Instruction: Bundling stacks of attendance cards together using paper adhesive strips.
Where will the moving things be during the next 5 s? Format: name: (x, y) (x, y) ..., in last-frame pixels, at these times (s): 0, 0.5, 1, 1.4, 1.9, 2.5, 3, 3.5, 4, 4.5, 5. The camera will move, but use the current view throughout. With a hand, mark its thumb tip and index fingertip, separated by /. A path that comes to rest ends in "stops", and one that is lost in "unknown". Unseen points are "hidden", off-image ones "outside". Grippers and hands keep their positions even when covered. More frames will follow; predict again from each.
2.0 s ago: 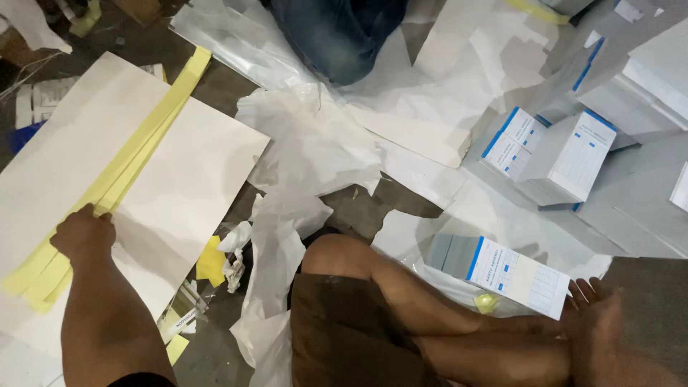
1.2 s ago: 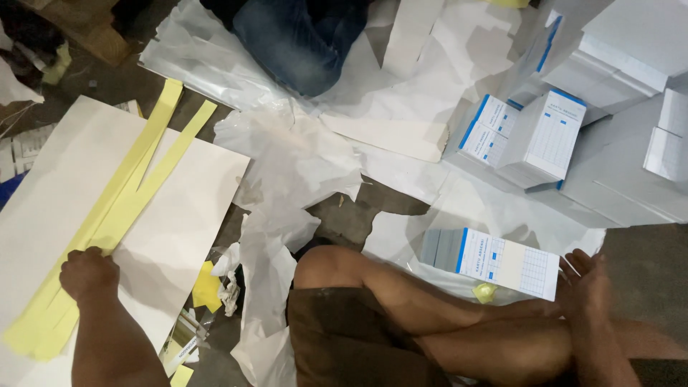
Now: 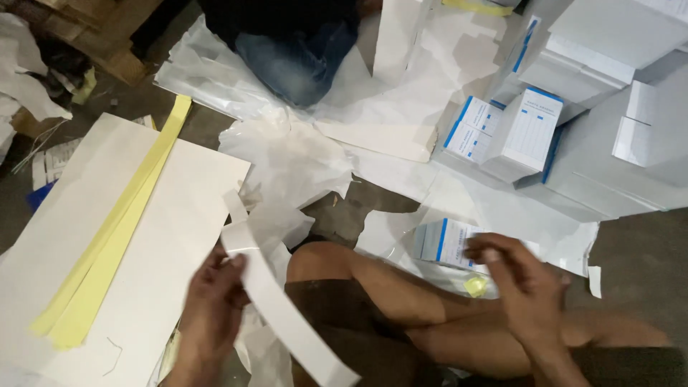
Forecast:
long yellow and white adhesive strip: (282, 314) (378, 267) (378, 249) (389, 236) (384, 218) (385, 220) (387, 223) (383, 250) (366, 235) (373, 238) (377, 246)
short yellow and white adhesive strip: hidden hidden hidden hidden (356, 129) (356, 129) (368, 130) (357, 179) (341, 183) (344, 190) (350, 200)
left hand: (239, 259)/(243, 251) (336, 252)/(367, 240) (346, 187)/(357, 185) (358, 186)/(360, 182) (352, 183)/(358, 178) (354, 179)/(358, 175) (351, 176)/(363, 176) (345, 178)/(359, 171) (330, 152)/(329, 128) (317, 141)/(321, 120) (326, 155)/(306, 110)
right hand: (488, 255)/(478, 239) (400, 287)/(382, 259) (402, 202)/(403, 197) (418, 170)/(414, 165) (403, 152)/(407, 139) (401, 159)/(403, 141) (394, 152)/(403, 154) (372, 210)/(374, 195) (377, 248)/(381, 248) (389, 262)/(392, 254) (399, 277)/(401, 265)

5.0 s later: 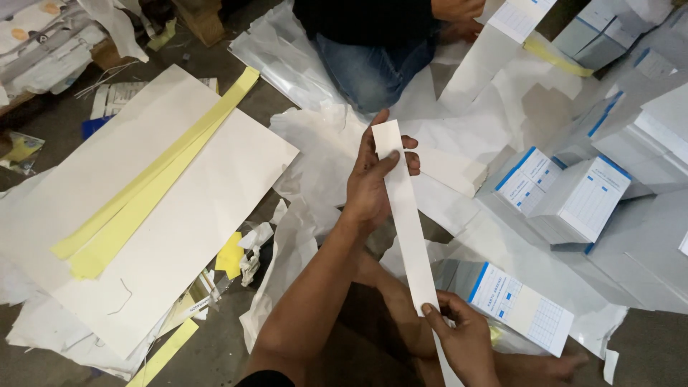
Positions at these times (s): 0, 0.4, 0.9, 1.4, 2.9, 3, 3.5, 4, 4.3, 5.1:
long yellow and white adhesive strip: (418, 271) (420, 267) (431, 269) (464, 286) (484, 253) (476, 250) (473, 242) (480, 238) (479, 238) (560, 304)
short yellow and white adhesive strip: (405, 217) (407, 224) (416, 222) hidden hidden (484, 288) (466, 265) (446, 245) (436, 230) (441, 177)
left hand: (400, 166)/(393, 117) (392, 140)/(387, 116) (392, 120)/(393, 106) (437, 155)/(428, 127) (446, 181)/(445, 180) (442, 163)/(441, 163) (413, 130)/(410, 137) (407, 134)/(402, 139) (405, 134)/(399, 139) (392, 153)/(371, 148)
right hand: (426, 307)/(428, 295) (429, 310)/(431, 297) (442, 310)/(440, 303) (466, 277)/(463, 279) (503, 289)/(522, 274) (506, 295)/(516, 278) (525, 303)/(517, 284) (546, 289)/(526, 294) (546, 289)/(526, 297) (580, 315)/(574, 318)

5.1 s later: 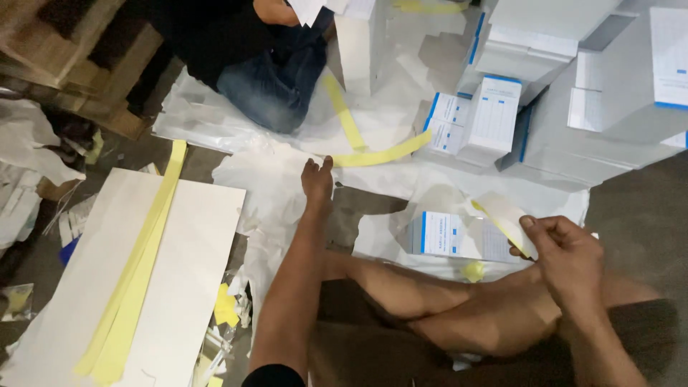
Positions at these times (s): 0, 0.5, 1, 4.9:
long yellow and white adhesive strip: (505, 220) (427, 259) (408, 289) hidden
left hand: (327, 156)/(311, 159) (416, 261)/(441, 267) (371, 253)/(399, 244) (115, 285)/(104, 284)
right hand: (523, 222)/(522, 227) (478, 295)/(477, 292) (463, 332)/(461, 334) unknown

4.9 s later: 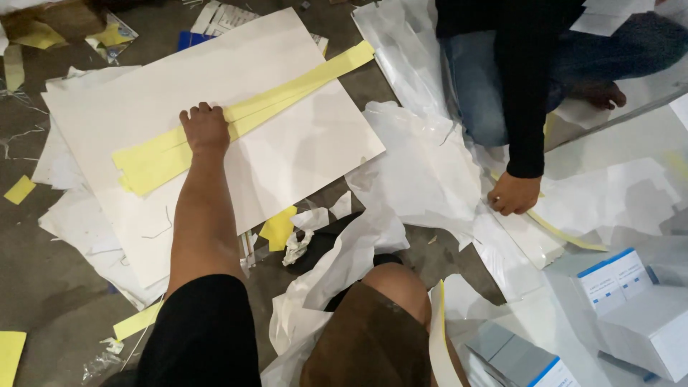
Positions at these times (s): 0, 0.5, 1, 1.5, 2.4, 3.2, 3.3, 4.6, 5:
long yellow and white adhesive strip: hidden hidden (500, 377) (505, 372) outside outside outside outside outside
bunch of long yellow adhesive strips: hidden (246, 120) (319, 283) outside outside outside outside outside outside
left hand: (223, 124)/(215, 114) (227, 133)/(226, 129) (339, 207)/(361, 224) (475, 323)/(494, 338) outside outside outside outside outside

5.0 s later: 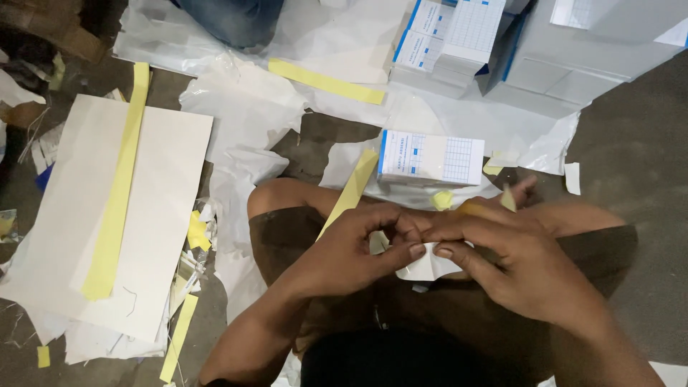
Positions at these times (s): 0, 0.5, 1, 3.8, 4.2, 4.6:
long yellow and white adhesive strip: (426, 264) (425, 260) (418, 250) (573, 121) (640, 159) (506, 214)
bunch of long yellow adhesive strips: (347, 201) (347, 201) (347, 201) hidden (147, 240) (149, 245)
left hand: (419, 252)/(416, 246) (427, 251)/(424, 249) (429, 241)/(424, 238) unknown
right hand: (440, 256)/(429, 235) (439, 257)/(439, 241) (448, 247)/(451, 232) (578, 135)/(572, 126) (525, 155)/(528, 147) (495, 259)/(498, 263)

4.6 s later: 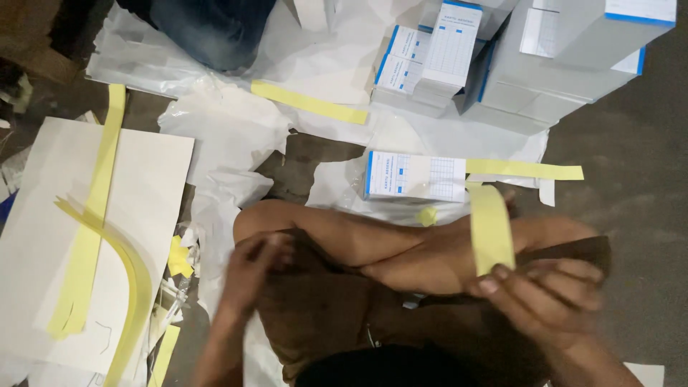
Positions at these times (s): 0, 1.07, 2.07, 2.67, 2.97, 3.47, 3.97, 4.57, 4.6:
long yellow and white adhesive strip: (491, 231) (420, 191) (430, 197) (429, 195) (421, 188) stops
left hand: (278, 242)/(289, 241) (404, 233)/(397, 216) (414, 276)/(412, 265) (412, 277)/(414, 266) (407, 278)/(413, 263) (412, 272)/(412, 258) (413, 270)/(414, 259) (419, 265)/(415, 256) (420, 265)/(415, 256)
right hand: (483, 274)/(486, 279) (426, 289)/(414, 272) (432, 270)/(431, 259) (437, 272)/(432, 258) (432, 269)/(427, 256) (429, 262)/(429, 250) stops

